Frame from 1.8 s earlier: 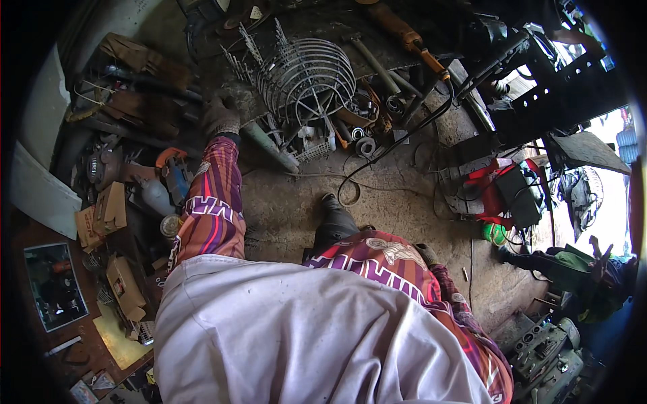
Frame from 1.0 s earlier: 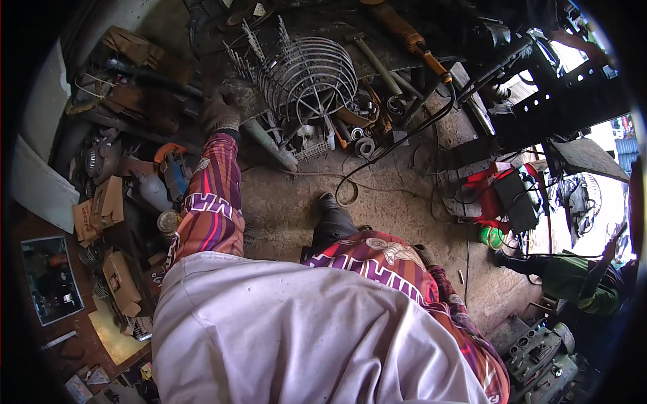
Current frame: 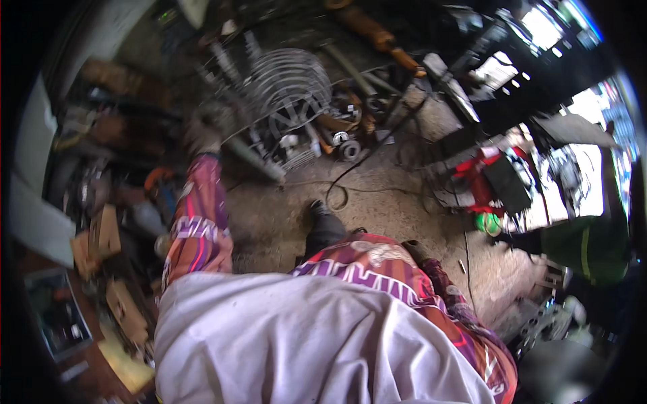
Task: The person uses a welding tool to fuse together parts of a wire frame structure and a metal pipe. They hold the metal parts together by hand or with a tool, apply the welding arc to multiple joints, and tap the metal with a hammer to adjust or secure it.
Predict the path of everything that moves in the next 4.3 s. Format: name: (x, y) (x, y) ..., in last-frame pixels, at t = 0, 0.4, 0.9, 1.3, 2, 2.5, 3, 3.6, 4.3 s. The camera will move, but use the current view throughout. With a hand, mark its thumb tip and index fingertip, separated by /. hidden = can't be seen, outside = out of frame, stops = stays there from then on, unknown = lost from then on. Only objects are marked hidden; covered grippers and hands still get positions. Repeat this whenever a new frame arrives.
left hand: (211, 123)/(206, 112) (208, 121)/(201, 115) (180, 127)/(179, 116) (299, 112)/(301, 101) (280, 104)/(281, 93) (205, 123)/(201, 116) (209, 118)/(201, 120) (213, 119)/(206, 118) (203, 126)/(191, 128)
right hand: (402, 240)/(402, 243) (398, 239)/(400, 244) (399, 229)/(398, 235) (413, 265)/(412, 266) (397, 287)/(393, 290) (405, 252)/(404, 256) (402, 237)/(402, 243) (382, 204)/(387, 208) (365, 159)/(365, 160)

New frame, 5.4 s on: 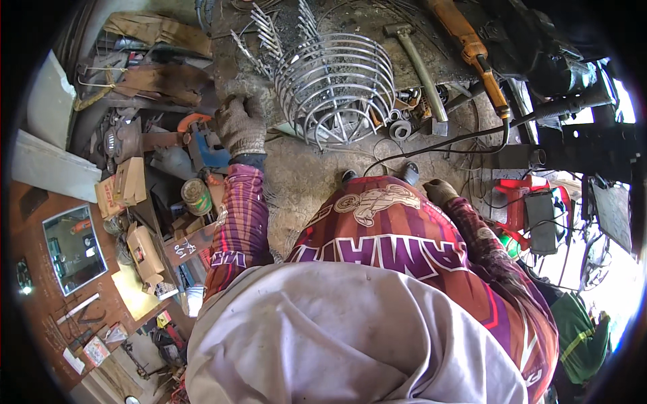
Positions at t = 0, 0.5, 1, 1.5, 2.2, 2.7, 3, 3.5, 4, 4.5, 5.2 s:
left hand: (255, 98)/(240, 96) (259, 100)/(250, 96) (260, 99)/(251, 95) (238, 125)/(231, 117) (263, 103)/(257, 95) (269, 76)/(263, 64) (274, 74)/(269, 63) (276, 74)/(273, 62) (260, 84)/(259, 77) (265, 89)/(260, 78) (251, 108)/(245, 98)
right hand: (423, 189)/(424, 188) (418, 208)/(419, 206) (418, 204)/(421, 208) (398, 174)/(398, 167) (365, 152)/(374, 134) (359, 151)/(376, 134) (359, 148)/(377, 128) (359, 151)/(382, 137) (416, 266)/(420, 263) (416, 241)/(417, 243) (446, 139)/(452, 127)

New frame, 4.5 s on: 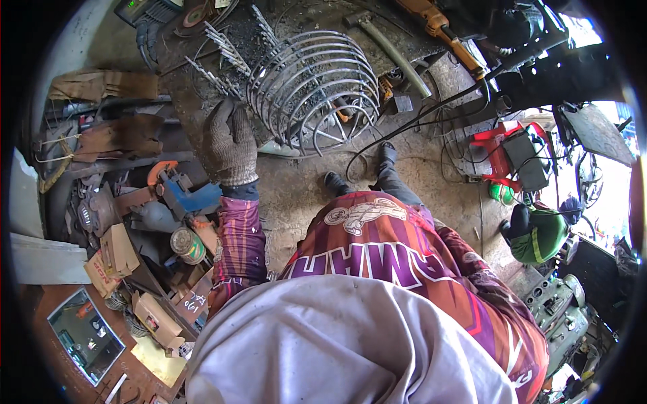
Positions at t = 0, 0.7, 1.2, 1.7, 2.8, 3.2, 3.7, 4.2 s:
thin curved metal rod: hidden hidden hidden (381, 125) (354, 178) (345, 197) (350, 168) (345, 159)
left hand: (240, 109)/(231, 99) (231, 133)/(221, 125) (273, 198)/(263, 190) (386, 121)/(346, 97) (365, 228)/(345, 205) (361, 247)/(341, 224) (367, 209)/(345, 188) (370, 202)/(344, 178)
right hand: (421, 218)/(421, 219) (434, 112)/(436, 99) (373, 16)/(378, 12) (408, 148)/(394, 140) (370, 129)/(360, 113) (369, 142)/(373, 147) (379, 152)/(375, 153) (345, 141)/(349, 145)

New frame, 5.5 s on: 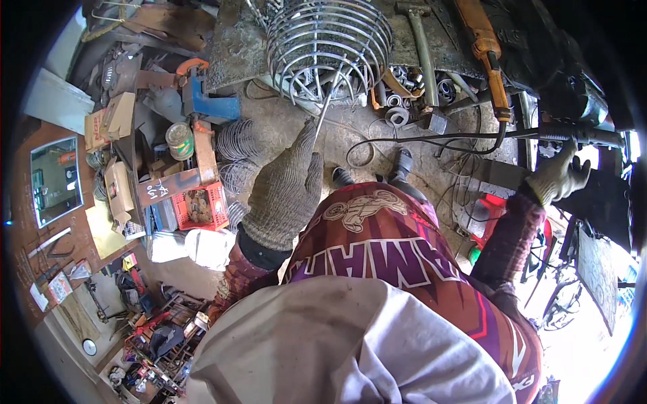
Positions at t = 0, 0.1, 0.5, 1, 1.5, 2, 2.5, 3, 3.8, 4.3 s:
welding torch with black cable: (584, 135) (585, 135) (588, 134) (598, 140) (597, 218) (492, 132) (427, 134) (419, 128) (394, 120) (404, 118)
right hand: (571, 139)/(583, 160) (569, 129)/(579, 149) (570, 122)/(574, 140) (583, 121)/(581, 126) (569, 209)/(580, 183) (485, 160)/(492, 125) (439, 159)/(427, 131) (428, 154)/(413, 133) (394, 147)/(395, 114) (401, 142)/(410, 105)

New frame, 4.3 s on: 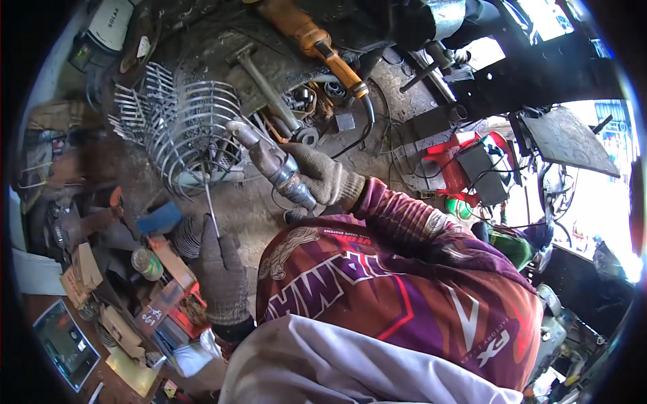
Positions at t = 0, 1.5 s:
welding torch with black cable: (271, 164) (291, 128)
right hand: (285, 181)/(278, 143) (310, 157)/(297, 137)

